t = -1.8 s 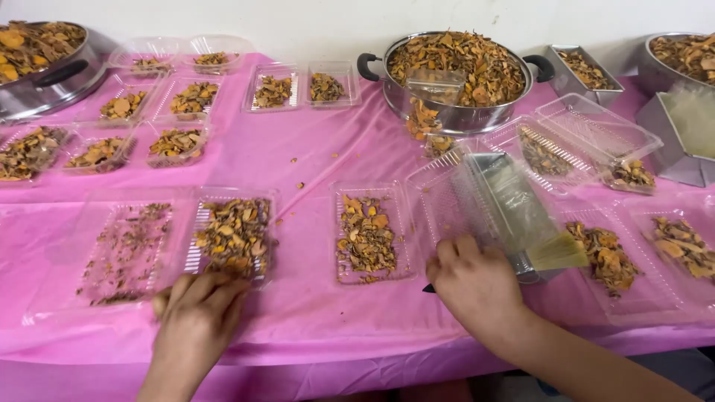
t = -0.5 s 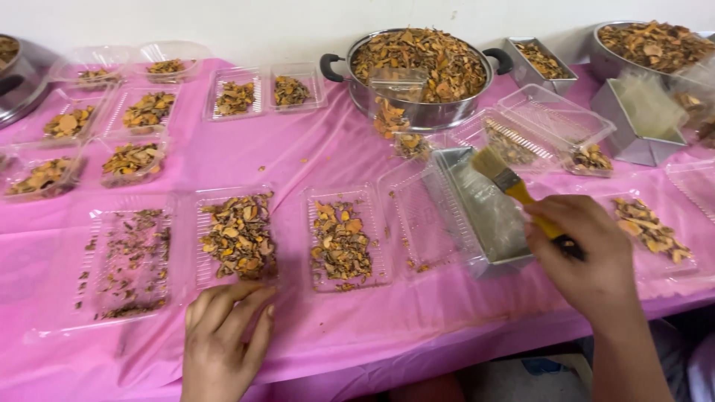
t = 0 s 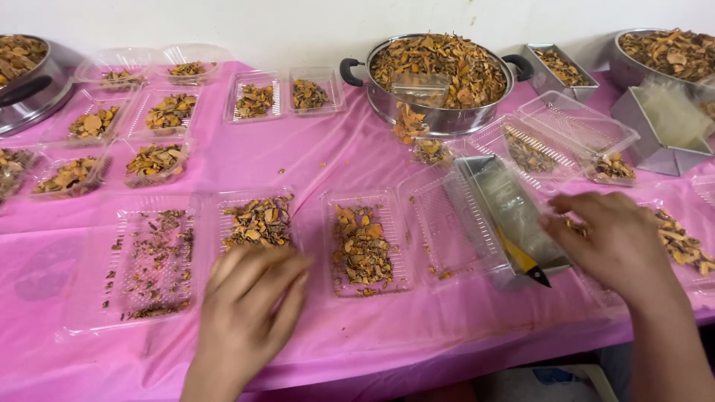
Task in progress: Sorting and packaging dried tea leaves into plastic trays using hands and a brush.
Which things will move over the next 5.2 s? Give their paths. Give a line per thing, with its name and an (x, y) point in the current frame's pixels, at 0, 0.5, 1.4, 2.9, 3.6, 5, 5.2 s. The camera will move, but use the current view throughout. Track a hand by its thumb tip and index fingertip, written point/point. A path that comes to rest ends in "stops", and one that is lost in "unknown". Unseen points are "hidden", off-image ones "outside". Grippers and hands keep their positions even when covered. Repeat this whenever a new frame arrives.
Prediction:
small clear zip bag: (366, 248) outside hidden hidden (350, 220) (326, 215) (328, 215)
left hand: (304, 277)/(306, 259) (378, 172)/(378, 157) (310, 162)/(349, 159) (353, 186)/(346, 194) (337, 161)/(330, 165) (314, 281)/(319, 213) (316, 280)/(315, 213)
right hand: (545, 224)/(553, 209) (568, 156)/(579, 165) (354, 165)/(352, 144) (357, 176)/(356, 178) (354, 178)/(345, 166) (362, 219)/(372, 216) (366, 223)/(373, 221)

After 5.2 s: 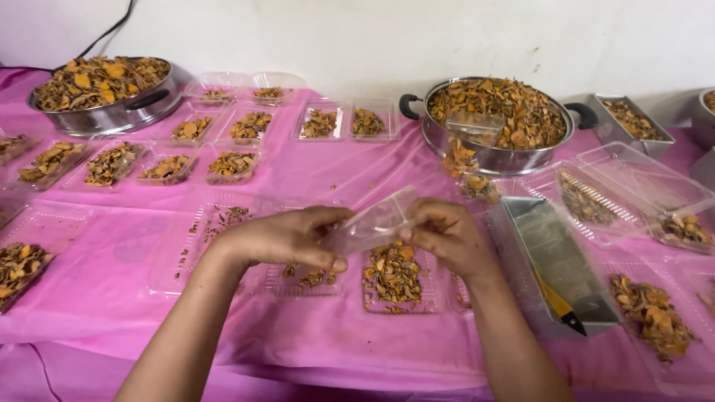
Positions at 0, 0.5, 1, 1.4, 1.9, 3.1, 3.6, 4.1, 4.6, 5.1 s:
small clear zip bag: (369, 227) (344, 225) (346, 258) (364, 240) (371, 231) (361, 206) (360, 215) (375, 226) (378, 220) (352, 207)
left hand: (351, 279)/(358, 224) (385, 233)/(376, 216) (374, 286)/(374, 226) (389, 269)/(380, 221) (408, 266)/(389, 210) (382, 214)/(389, 181) (377, 242)/(368, 185) (400, 257)/(386, 206) (403, 250)/(384, 192) (368, 209)/(365, 172)
right hand: (402, 239)/(409, 239) (398, 222)/(409, 183) (402, 280)/(391, 258) (412, 239)/(404, 215) (409, 221)/(412, 205) (375, 283)/(376, 227) (389, 260)/(382, 252) (403, 217)/(411, 202) (419, 201)/(406, 193) (434, 186)/(422, 171)

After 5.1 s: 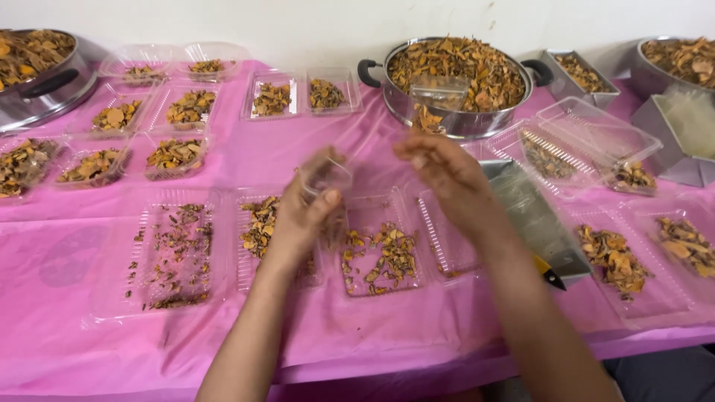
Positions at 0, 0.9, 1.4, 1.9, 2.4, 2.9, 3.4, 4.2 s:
small clear zip bag: (324, 195) (336, 198) (345, 214) (346, 208) (336, 203) (319, 197) (322, 225) (345, 232)
left hand: (344, 197)/(333, 154) (367, 223)/(339, 162) (378, 243)/(356, 184) (382, 236)/(354, 178) (364, 209)/(340, 155) (342, 187)/(321, 150) (315, 179)/(346, 174) (356, 172)/(357, 185)
right hand: (414, 164)/(398, 148) (406, 273)/(393, 269) (395, 215)/(385, 192) (383, 206)/(367, 178) (410, 171)/(398, 147) (346, 277)/(339, 228) (408, 285)/(384, 239) (381, 247)/(365, 239)

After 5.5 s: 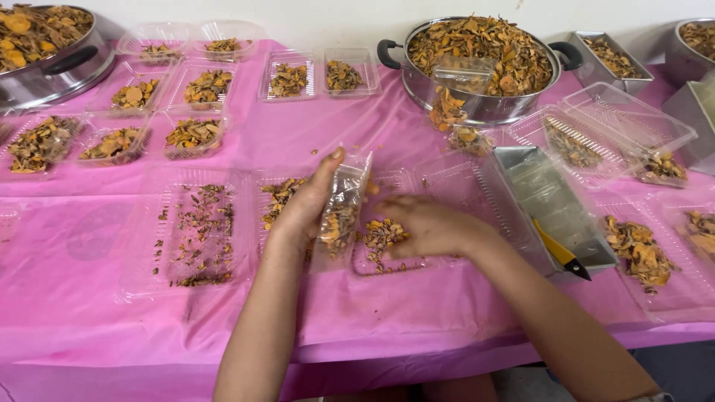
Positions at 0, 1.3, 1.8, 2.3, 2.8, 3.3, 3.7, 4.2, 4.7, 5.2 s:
small clear zip bag: (341, 210) (359, 193) (351, 212) (357, 218) (355, 218) (356, 218) (354, 216) (344, 207) (340, 174) (357, 177)
left hand: (356, 146)/(356, 163) (391, 207)/(362, 150) (356, 166)/(352, 200) (375, 164)/(359, 206) (365, 174)/(352, 209) (368, 170)/(354, 208) (367, 168)/(352, 207) (347, 153)/(346, 168) (369, 186)/(326, 123) (387, 202)/(351, 137)
right hand: (386, 258)/(368, 213) (410, 148)/(388, 131) (433, 242)/(423, 232) (417, 235)/(400, 217) (418, 247)/(397, 249) (378, 228)/(368, 199) (376, 222)/(373, 216) (393, 256)/(369, 222) (390, 230)/(382, 226) (401, 151)/(389, 125)

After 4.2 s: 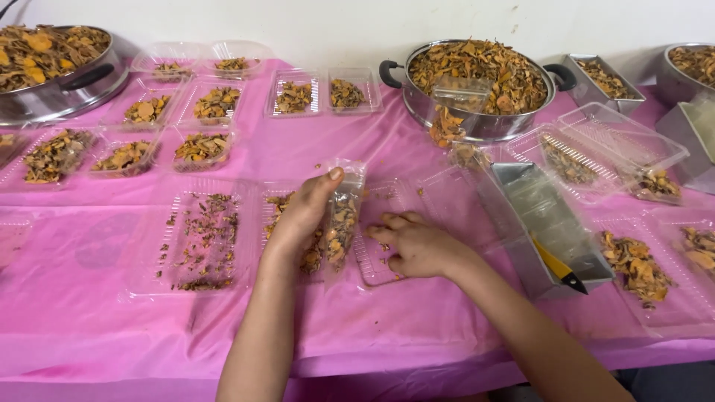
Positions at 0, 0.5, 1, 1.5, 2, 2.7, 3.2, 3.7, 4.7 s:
small clear zip bag: (343, 216) (339, 184) (356, 187) (331, 208) (322, 204) (331, 202) (355, 180) (364, 187) (331, 214)
left hand: (347, 163)/(345, 178) (368, 196)/(326, 134) (386, 211)/(351, 148) (294, 155)/(351, 155) (276, 148)/(338, 145) (298, 151)/(346, 145) (388, 205)/(336, 137) (394, 215)/(354, 147) (303, 165)/(370, 172)
right hand: (391, 265)/(368, 231) (389, 239)/(380, 235) (399, 162)/(386, 137) (415, 272)/(386, 240) (401, 261)/(393, 254) (406, 262)/(391, 254) (405, 256)/(399, 253) (396, 178)/(369, 155) (425, 240)/(412, 233)

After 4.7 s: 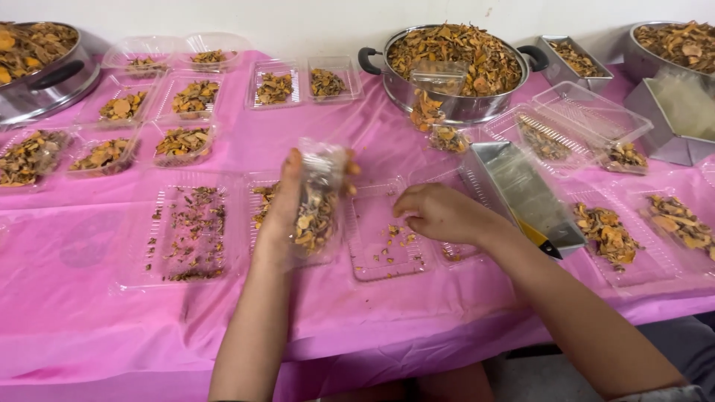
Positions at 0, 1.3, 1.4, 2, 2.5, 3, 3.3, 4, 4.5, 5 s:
small clear zip bag: (316, 201) (343, 214) (344, 215) (340, 213) (340, 215) (359, 181) (365, 186) (341, 218) stops
left hand: (285, 153)/(352, 158) (357, 151)/(353, 169) (357, 150)/(352, 167) (361, 151)/(356, 170) (355, 148)/(351, 168) (385, 209)/(350, 141) (390, 218)/(358, 146) (375, 161)/(362, 187) (367, 159)/(354, 181) (373, 150)/(355, 176)
right hand: (411, 223)/(398, 218) (412, 248)/(391, 241) (395, 251)/(381, 245) (399, 244)/(385, 247) (383, 256)/(372, 255) (422, 204)/(407, 195) (391, 171)/(377, 155) (395, 247)/(402, 248) (392, 260)/(377, 254) (379, 256)/(376, 258)

